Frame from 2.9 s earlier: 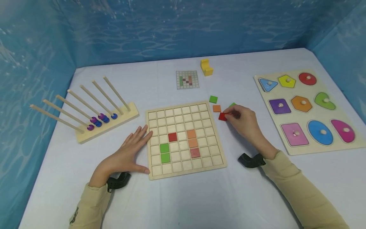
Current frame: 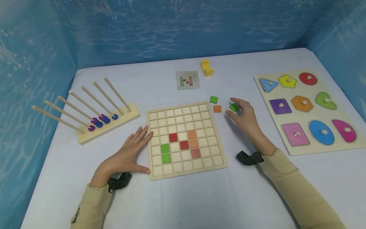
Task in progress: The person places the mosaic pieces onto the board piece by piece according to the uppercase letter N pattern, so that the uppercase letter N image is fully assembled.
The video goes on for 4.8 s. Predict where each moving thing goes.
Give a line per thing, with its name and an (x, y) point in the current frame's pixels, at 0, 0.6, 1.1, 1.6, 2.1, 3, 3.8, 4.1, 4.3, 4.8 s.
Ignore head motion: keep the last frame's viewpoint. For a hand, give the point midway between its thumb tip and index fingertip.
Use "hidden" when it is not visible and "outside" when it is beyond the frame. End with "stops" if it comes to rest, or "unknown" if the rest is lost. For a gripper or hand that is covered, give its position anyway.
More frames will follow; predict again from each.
green square mosaic tile: (234, 107) (229, 112) (229, 113) (212, 117) (173, 130) (164, 139) stops
right hand: (235, 105) (233, 110) (233, 111) (220, 113) (181, 127) (170, 136) (205, 106) (221, 101) (225, 103) (223, 108)

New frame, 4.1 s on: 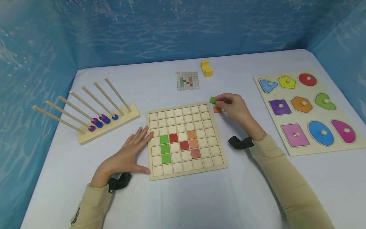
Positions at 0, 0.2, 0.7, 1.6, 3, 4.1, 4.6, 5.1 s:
orange square mosaic tile: (217, 109) (217, 109) (216, 109) (208, 109) (190, 127) stops
right hand: (221, 101) (225, 104) (223, 108) (216, 106) (197, 122) (221, 99) (220, 100) (219, 96)

